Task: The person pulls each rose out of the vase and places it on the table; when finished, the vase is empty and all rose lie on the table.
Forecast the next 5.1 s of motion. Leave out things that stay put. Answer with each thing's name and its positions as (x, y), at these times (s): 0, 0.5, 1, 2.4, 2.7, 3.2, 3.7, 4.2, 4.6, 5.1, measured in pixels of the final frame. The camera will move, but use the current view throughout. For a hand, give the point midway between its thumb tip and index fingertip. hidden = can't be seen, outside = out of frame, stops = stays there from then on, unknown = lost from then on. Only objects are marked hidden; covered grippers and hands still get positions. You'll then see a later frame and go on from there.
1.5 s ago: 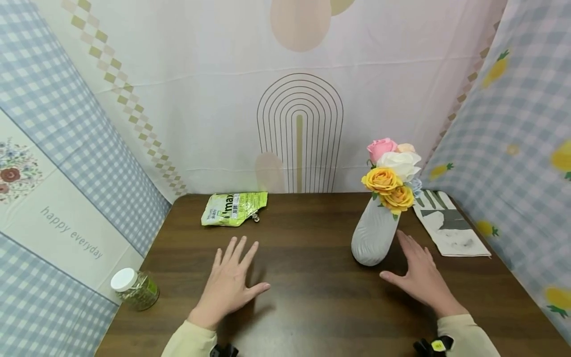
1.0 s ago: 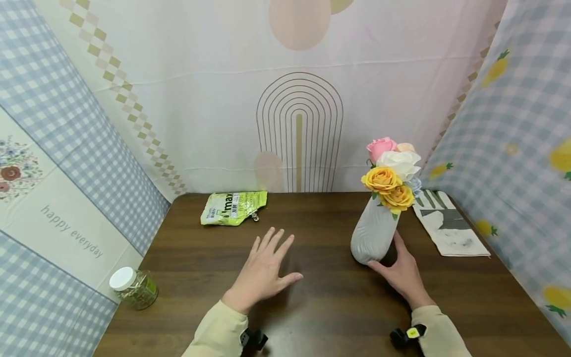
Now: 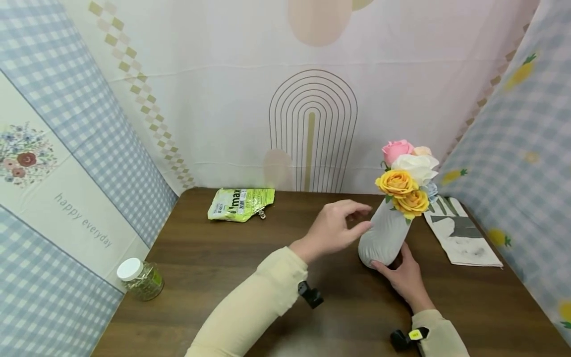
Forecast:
yellow rose: (396, 182) (397, 183) (396, 183) (386, 172) (365, 162) (287, 150) (220, 185) (194, 216) (197, 211) (213, 214)
left hand: (372, 217) (392, 199) (396, 195) (392, 185) (378, 175) (314, 156) (248, 185) (217, 219) (209, 224) (220, 230)

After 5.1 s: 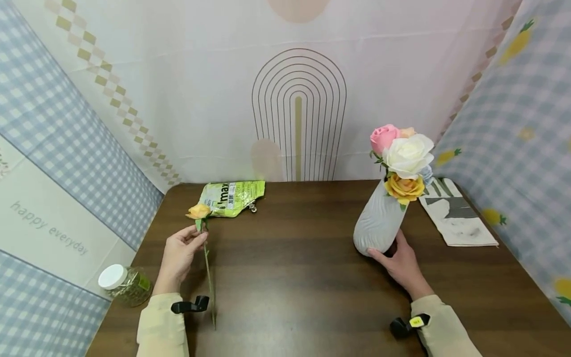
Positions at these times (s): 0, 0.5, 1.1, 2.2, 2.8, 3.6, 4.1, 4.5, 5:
yellow rose: (199, 212) (209, 220) (209, 224) stops
left hand: (208, 229) (209, 238) (206, 241) (207, 241) (203, 242) (300, 208) (356, 187) (384, 174) (388, 174)

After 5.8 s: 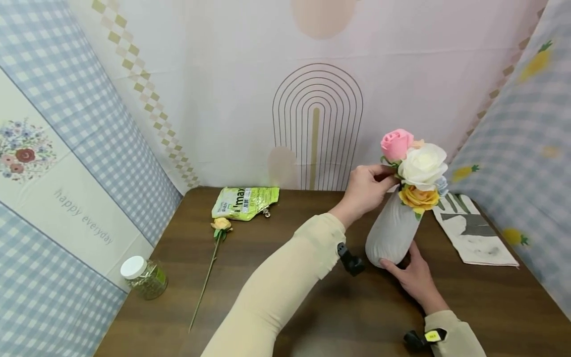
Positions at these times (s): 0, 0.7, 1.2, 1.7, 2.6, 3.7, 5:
pink rose: (396, 145) (378, 137) (380, 137) (365, 132) (362, 118) (209, 177) (230, 202)
left hand: (402, 175) (394, 167) (397, 167) (388, 160) (385, 150) (247, 182) (238, 227)

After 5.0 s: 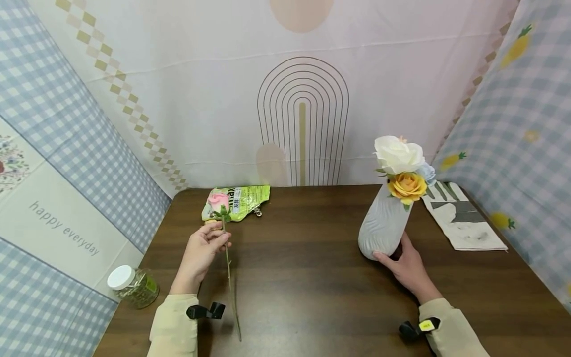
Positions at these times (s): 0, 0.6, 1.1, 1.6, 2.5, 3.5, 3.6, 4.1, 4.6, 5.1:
pink rose: (219, 203) (233, 213) (234, 222) stops
left hand: (229, 229) (230, 238) (232, 245) (233, 247) (234, 249) (243, 226) (258, 219) (344, 197) (389, 178) (393, 180)

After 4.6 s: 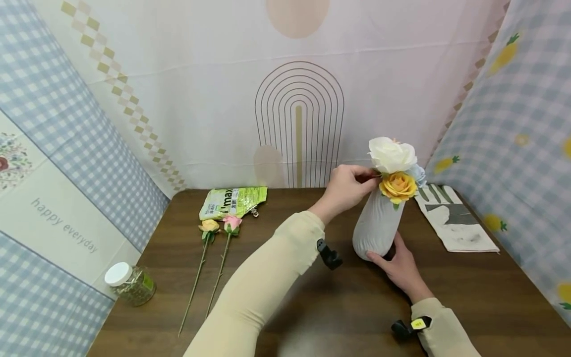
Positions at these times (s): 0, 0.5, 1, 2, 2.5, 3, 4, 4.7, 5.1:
white rose: (393, 156) (393, 155) (380, 140) (380, 130) (358, 115) (309, 99) (224, 172) (234, 198) (244, 206)
left hand: (381, 179) (386, 181) (384, 165) (387, 155) (375, 139) (338, 121) (251, 176) (251, 215) (256, 229)

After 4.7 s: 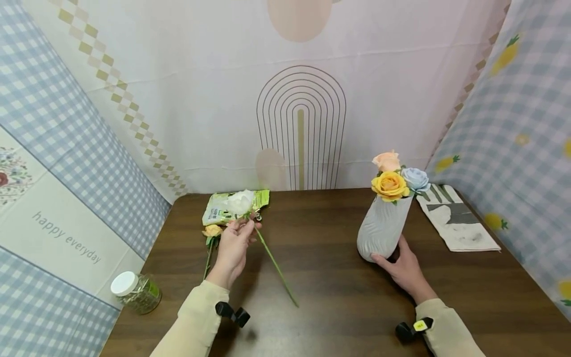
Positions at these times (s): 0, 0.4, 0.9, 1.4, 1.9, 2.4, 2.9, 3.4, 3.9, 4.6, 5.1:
white rose: (240, 204) (250, 212) (268, 221) (260, 229) stops
left hand: (256, 220) (261, 233) (262, 246) (258, 252) (258, 255) (258, 256) (257, 256) (254, 249) (314, 209) (386, 194) (397, 196)

